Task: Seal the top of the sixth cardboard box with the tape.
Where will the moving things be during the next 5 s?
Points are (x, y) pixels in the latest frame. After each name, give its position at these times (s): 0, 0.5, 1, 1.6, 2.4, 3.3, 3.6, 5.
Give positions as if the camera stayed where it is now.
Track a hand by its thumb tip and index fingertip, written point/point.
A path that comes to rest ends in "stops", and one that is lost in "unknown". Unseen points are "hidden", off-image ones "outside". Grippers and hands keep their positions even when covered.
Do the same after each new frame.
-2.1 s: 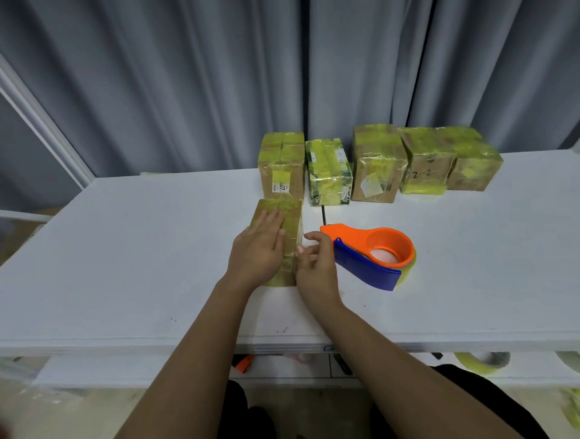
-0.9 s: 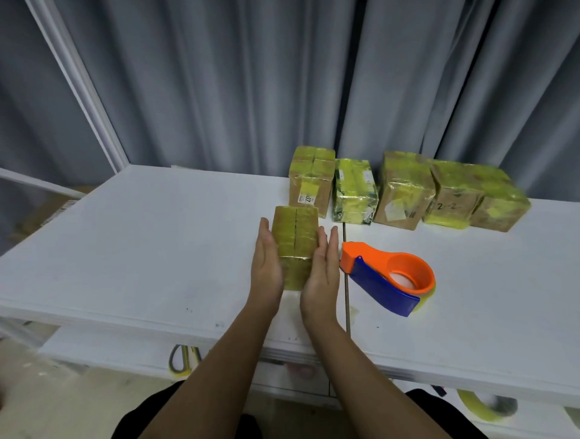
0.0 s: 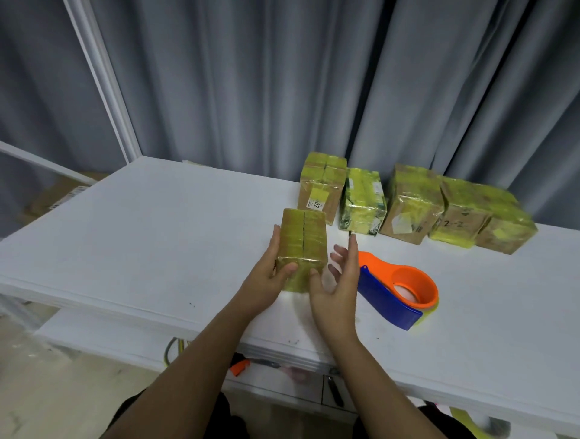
small cardboard box covered in yellow tape: (303, 249) (299, 248) (301, 247) (301, 245) (290, 240) (299, 255) (321, 250) (322, 252)
orange and blue tape dispenser: (395, 289) (395, 289) (395, 289) (395, 289) (395, 289) (388, 280) (392, 279) (377, 270)
left hand: (296, 262)/(278, 224) (288, 257)/(282, 222) (283, 261)/(280, 224) (277, 258)/(265, 220) (284, 252)/(258, 219) (289, 239)/(275, 240) (300, 232)/(293, 231) (325, 227)/(336, 241)
right hand: (315, 268)/(352, 233) (318, 261)/(332, 242) (332, 249)/(331, 228) (331, 254)/(347, 221) (327, 244)/(334, 205) (361, 265)/(381, 252) (375, 282)/(389, 248) (382, 278)/(405, 229)

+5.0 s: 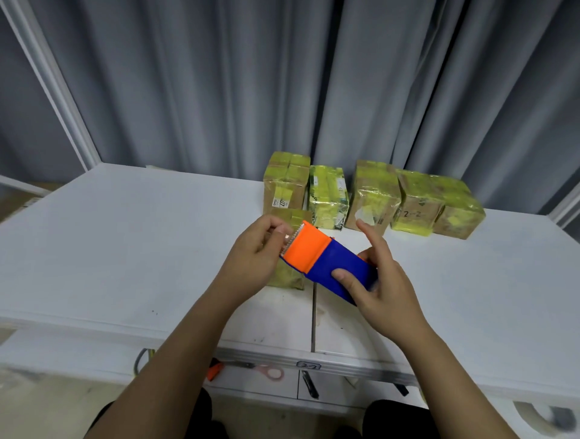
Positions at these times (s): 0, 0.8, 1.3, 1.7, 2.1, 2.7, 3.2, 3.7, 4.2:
orange and blue tape dispenser: (330, 262) (324, 299) (348, 322) (359, 307) (362, 267) (347, 251) (347, 255) (346, 259) (348, 261)
left hand: (280, 224)/(289, 237) (268, 251)/(270, 266) (242, 241)/(247, 255) (232, 236)/(237, 246) (254, 231)/(248, 247) (251, 236)/(246, 251) (256, 243)/(252, 260) (258, 251)/(256, 269) (262, 228)/(274, 220)
right hand: (334, 270)/(355, 221) (321, 319)/(332, 247) (350, 322)/(351, 252) (357, 315)/(362, 257) (353, 256)/(377, 239) (334, 236)/(359, 224) (330, 240)/(356, 233) (330, 243)/(352, 237) (332, 246)/(355, 238)

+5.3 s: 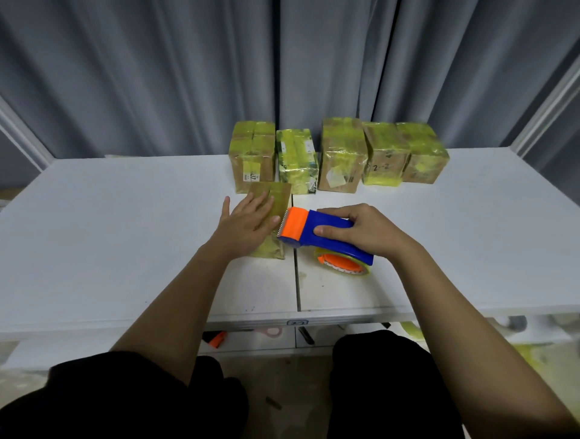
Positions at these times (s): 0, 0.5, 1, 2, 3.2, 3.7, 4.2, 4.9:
orange and blue tape dispenser: (326, 235) (309, 259) (307, 251) (329, 266) (327, 244) (319, 246) (356, 248) (347, 231)
left hand: (276, 216)/(272, 195) (272, 212)/(276, 193) (271, 213)/(275, 193) (282, 216)/(278, 193) (279, 212)/(264, 191) (282, 220)/(262, 194) (281, 223)/(264, 196) (264, 216)/(260, 191)
right hand: (316, 226)/(316, 210) (314, 251)/(320, 246) (312, 268)/(316, 241) (325, 264)/(338, 225) (309, 239)/(326, 221) (298, 235)/(316, 209) (334, 231)/(334, 194) (294, 229)/(306, 201)

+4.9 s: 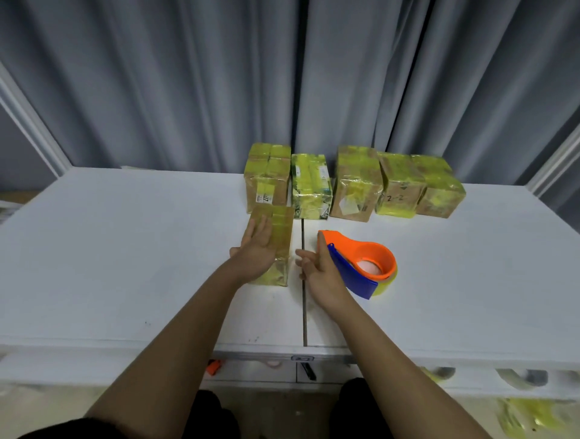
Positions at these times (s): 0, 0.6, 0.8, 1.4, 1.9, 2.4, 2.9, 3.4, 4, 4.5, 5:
small cardboard box covered in yellow tape: (271, 244) (269, 245) (269, 244) (269, 245) (262, 250) (259, 246) (261, 249) (262, 242) (259, 249) stops
left hand: (274, 241)/(272, 214) (274, 240)/(272, 220) (275, 238)/(271, 218) (273, 236)/(269, 217) (225, 241)/(233, 242) (241, 295)/(224, 246) (222, 238)/(210, 226) (230, 240)/(213, 224) (247, 279)/(221, 247) (255, 265)/(241, 235) (241, 264)/(234, 233)
right hand: (304, 257)/(318, 228) (315, 252)/(320, 222) (296, 256)/(302, 228) (285, 270)/(305, 235) (288, 244)/(283, 212) (261, 246)/(258, 220) (261, 247)/(260, 219) (265, 244)/(263, 219) (268, 244)/(266, 217) (267, 243)/(262, 213) (248, 255)/(258, 220)

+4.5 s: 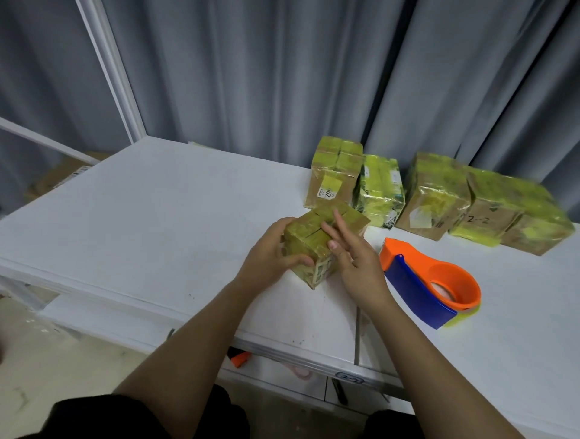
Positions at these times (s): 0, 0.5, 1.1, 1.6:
small cardboard box covered in yellow tape: (323, 243) (318, 242) (315, 241) (274, 224)
left hand: (312, 261)/(303, 226) (298, 256)/(295, 221) (305, 262)/(284, 219) (292, 235)/(262, 201)
right hand: (333, 238)/(336, 204) (312, 247)/(327, 212) (327, 250)/(346, 206) (356, 236)/(361, 197)

